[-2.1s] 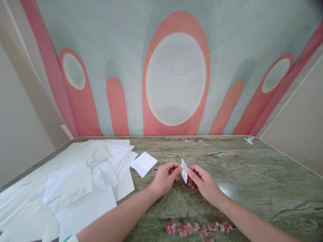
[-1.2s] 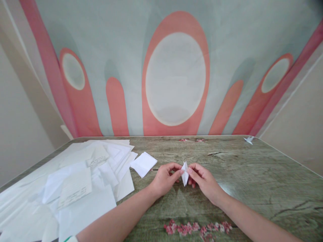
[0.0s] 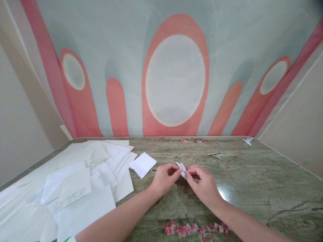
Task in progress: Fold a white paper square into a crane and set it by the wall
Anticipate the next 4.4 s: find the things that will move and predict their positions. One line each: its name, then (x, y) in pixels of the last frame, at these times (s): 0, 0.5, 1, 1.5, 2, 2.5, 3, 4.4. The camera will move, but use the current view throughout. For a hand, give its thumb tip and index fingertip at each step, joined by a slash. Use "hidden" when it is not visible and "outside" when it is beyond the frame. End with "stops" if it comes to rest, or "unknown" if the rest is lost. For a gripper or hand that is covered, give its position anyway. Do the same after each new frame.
partly folded white paper crane: (182, 170) (183, 173) (184, 173) (184, 173) (183, 172) (182, 173) (182, 174) (185, 177)
left hand: (182, 172)/(182, 174) (182, 171)/(181, 172) (183, 173)/(182, 170) (185, 175)/(180, 166) (184, 174)/(184, 173) (183, 171)/(182, 178) (182, 171)/(181, 180) (186, 177)/(183, 184)
right hand: (186, 173)/(186, 176) (186, 171)/(187, 171) (185, 172)/(187, 165) (186, 172)/(186, 171) (183, 175)/(183, 173) (184, 176)/(182, 176) (184, 175)/(182, 177) (185, 174)/(185, 179)

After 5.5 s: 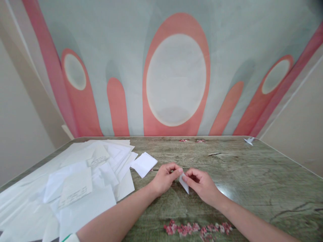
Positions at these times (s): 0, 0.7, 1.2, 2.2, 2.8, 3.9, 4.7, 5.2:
partly folded white paper crane: (184, 182) (184, 172) (184, 171) (184, 171) (184, 172) (184, 172) (185, 173) (185, 175)
right hand: (183, 178)/(186, 183) (189, 169)/(186, 176) (188, 170)/(184, 173) (188, 170)/(185, 175) (189, 172)/(184, 175) (188, 172)/(185, 174) (187, 173)/(183, 175) (186, 175)/(182, 174)

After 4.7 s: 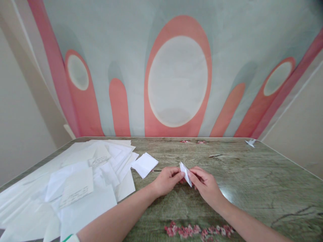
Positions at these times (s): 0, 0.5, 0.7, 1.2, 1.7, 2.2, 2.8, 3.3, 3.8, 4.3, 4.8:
partly folded white paper crane: (186, 174) (186, 176) (186, 176) (186, 176) (185, 175) (184, 176) (186, 181) (188, 180) (188, 180) (187, 180) (185, 172)
right hand: (189, 174)/(184, 176) (187, 176)/(183, 175) (186, 177)/(184, 176) (187, 176)/(185, 176) (187, 175)/(184, 175) (187, 176)/(185, 177) (187, 176)/(185, 178) (188, 174)/(188, 179) (187, 177)/(189, 182) (190, 169)/(190, 181) (182, 180)/(183, 181)

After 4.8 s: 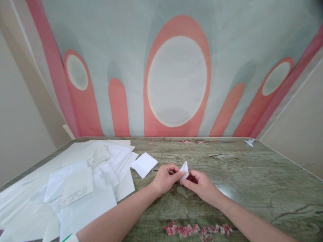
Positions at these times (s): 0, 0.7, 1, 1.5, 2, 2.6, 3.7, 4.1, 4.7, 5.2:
partly folded white paper crane: (184, 172) (181, 169) (181, 169) (183, 169) (182, 169) (185, 175) (188, 185) (187, 185) (187, 183) (184, 180)
left hand: (185, 173)/(181, 178) (184, 171)/(180, 175) (182, 169)/(180, 174) (185, 173)/(179, 178) (184, 170)/(181, 175) (186, 174)/(181, 177) (189, 185)/(183, 186) (189, 184)/(184, 186) (188, 181)/(184, 184) (186, 176)/(184, 180)
right hand: (182, 180)/(182, 181) (185, 177)/(186, 184) (180, 187)/(183, 184) (185, 177)/(187, 183) (184, 177)/(186, 189) (190, 171)/(186, 172) (189, 176)/(183, 171) (189, 177)/(183, 171) (190, 174)/(186, 168) (189, 173)/(186, 171)

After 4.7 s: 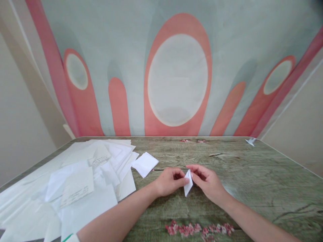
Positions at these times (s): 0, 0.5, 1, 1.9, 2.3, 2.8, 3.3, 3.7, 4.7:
partly folded white paper crane: (188, 183) (185, 180) (185, 176) (184, 179) (184, 177) (184, 175) (184, 172) stops
left hand: (189, 181)/(185, 183) (187, 176)/(185, 180) (189, 176)/(188, 182) (189, 177)/(187, 186) (189, 175)/(188, 184) (189, 173)/(192, 176) stops
right hand: (191, 174)/(187, 168) (190, 172)/(188, 170) (191, 173)/(189, 173) (192, 176)/(191, 176) (194, 174)/(191, 175) (193, 175)/(191, 175) (193, 175)/(188, 174) (193, 177)/(188, 176) (192, 177)/(189, 178)

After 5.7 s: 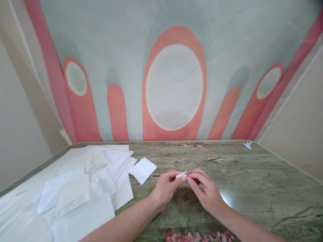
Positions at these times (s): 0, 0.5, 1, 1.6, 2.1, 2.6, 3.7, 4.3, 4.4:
left hand: (187, 178)/(189, 178) (187, 179)/(188, 178) (186, 178)/(187, 177) (186, 178)/(187, 177) (184, 175)/(188, 174) (187, 179)/(189, 179) (185, 176)/(182, 175) (182, 179)/(183, 175) (182, 184)/(185, 179)

